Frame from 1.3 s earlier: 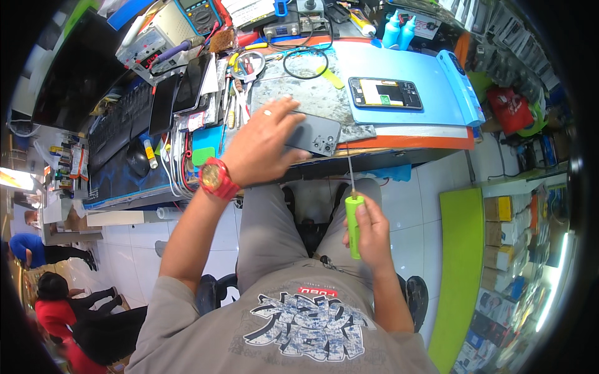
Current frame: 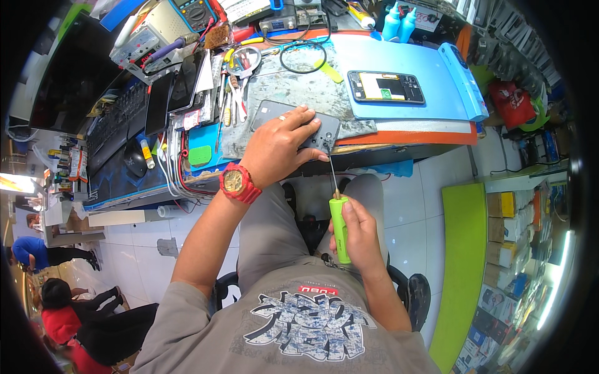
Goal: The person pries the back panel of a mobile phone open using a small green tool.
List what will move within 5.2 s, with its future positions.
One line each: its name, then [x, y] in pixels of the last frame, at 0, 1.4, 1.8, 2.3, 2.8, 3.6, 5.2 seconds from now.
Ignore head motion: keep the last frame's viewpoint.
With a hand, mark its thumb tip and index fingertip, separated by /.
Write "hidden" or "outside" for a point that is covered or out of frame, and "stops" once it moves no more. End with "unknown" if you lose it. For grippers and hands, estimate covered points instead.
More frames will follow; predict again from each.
green tool with thin metal shaft: [340, 219] [337, 214] [343, 213] [348, 206] [341, 207] [333, 215] [328, 235]
left hand: [318, 156]/[316, 124] [320, 154]/[317, 124] [312, 156]/[315, 125] [318, 169]/[316, 131] [317, 169]/[317, 131] unknown
right hand: [346, 202]/[332, 198] [346, 197]/[330, 193] [351, 197]/[337, 193] [345, 207]/[345, 197] [343, 206]/[340, 199] [338, 203]/[329, 197] [343, 214]/[316, 217]

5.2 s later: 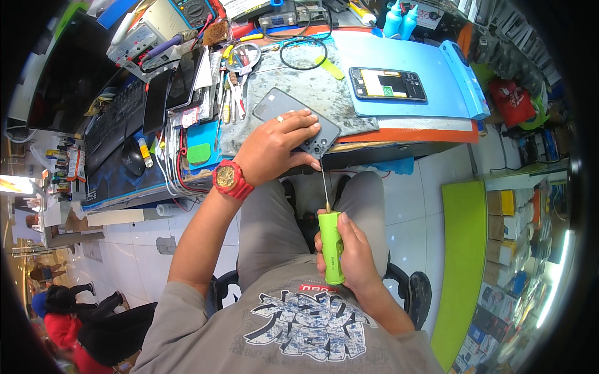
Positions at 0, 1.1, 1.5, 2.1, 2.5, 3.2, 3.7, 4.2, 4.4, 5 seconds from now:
green tool with thin metal shaft: [329, 234] [329, 234] [325, 231] [321, 226] [322, 224] [323, 221] [325, 218] [329, 216] [331, 216] [344, 206]
right hand: [344, 213]/[317, 215] [346, 213]/[316, 214] [342, 211]/[313, 212] [337, 208]/[313, 205] [339, 206]/[313, 202] [341, 202]/[314, 199] [343, 200]/[316, 196] [347, 196]/[321, 194] [347, 196]/[322, 195] [360, 188]/[333, 185]

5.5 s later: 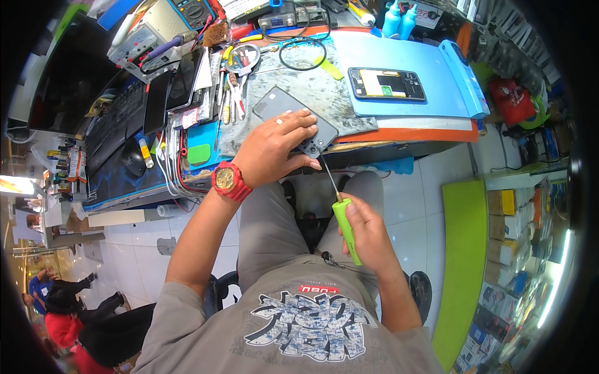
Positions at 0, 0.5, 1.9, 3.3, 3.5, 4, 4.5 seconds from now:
green tool with thin metal shaft: [343, 217] [344, 218] [339, 211] [335, 227] [334, 225] [337, 216] [331, 220]
right hand: [349, 202]/[338, 197] [349, 201]/[331, 201] [347, 193]/[328, 192] [350, 205]/[321, 209] [350, 203]/[319, 205] [353, 195]/[329, 193] [343, 199]/[319, 201]

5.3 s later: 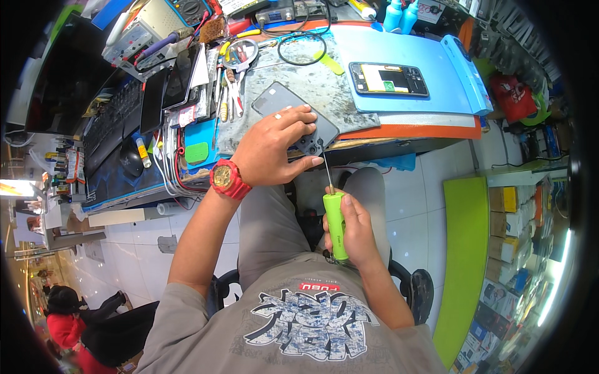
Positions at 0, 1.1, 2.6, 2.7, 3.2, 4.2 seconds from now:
green tool with thin metal shaft: [334, 213] [336, 211] [339, 209] [339, 208] [340, 207] [345, 205]
left hand: [317, 161]/[311, 132] [316, 156]/[308, 132] [319, 154]/[307, 132] [320, 154]/[308, 132] [321, 153]/[308, 132] [309, 151]/[305, 131]

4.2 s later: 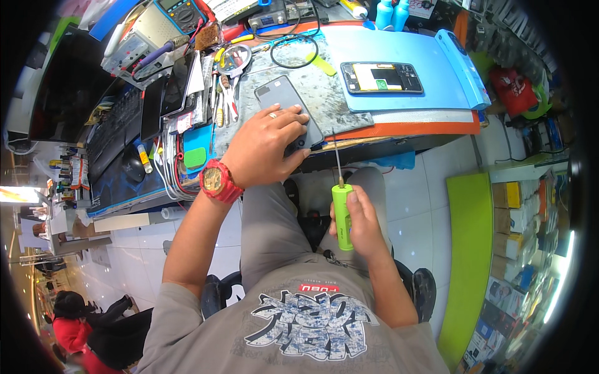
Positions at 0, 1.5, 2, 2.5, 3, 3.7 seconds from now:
green tool with thin metal shaft: [343, 206] [330, 209] [329, 208] [330, 208] [330, 208] [323, 207]
right hand: [347, 191]/[331, 192] [340, 189]/[317, 197] [337, 188]/[315, 195] [338, 188]/[318, 196] [338, 190]/[318, 196] [325, 190]/[312, 193]

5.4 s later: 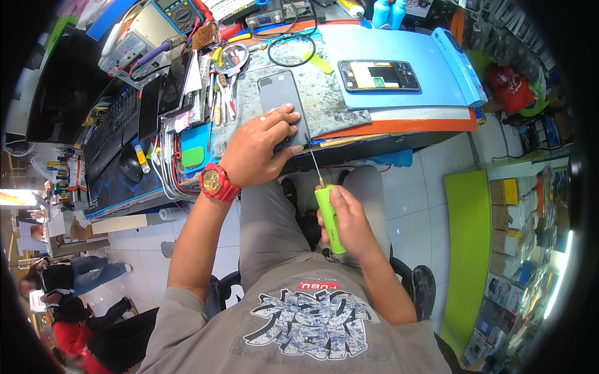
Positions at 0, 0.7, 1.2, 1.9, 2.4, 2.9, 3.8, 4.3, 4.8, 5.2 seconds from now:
green tool with thin metal shaft: [328, 207] [327, 207] [328, 206] [330, 205] [329, 205] [328, 205] [336, 199] [331, 197] stops
right hand: [335, 186]/[315, 194] [334, 187]/[314, 194] [336, 187]/[315, 193] [337, 185]/[316, 192] [336, 186]/[316, 192] [336, 187]/[316, 192] [338, 198]/[334, 189] [329, 198]/[330, 187] [328, 194]/[328, 187] [329, 192]/[325, 185]

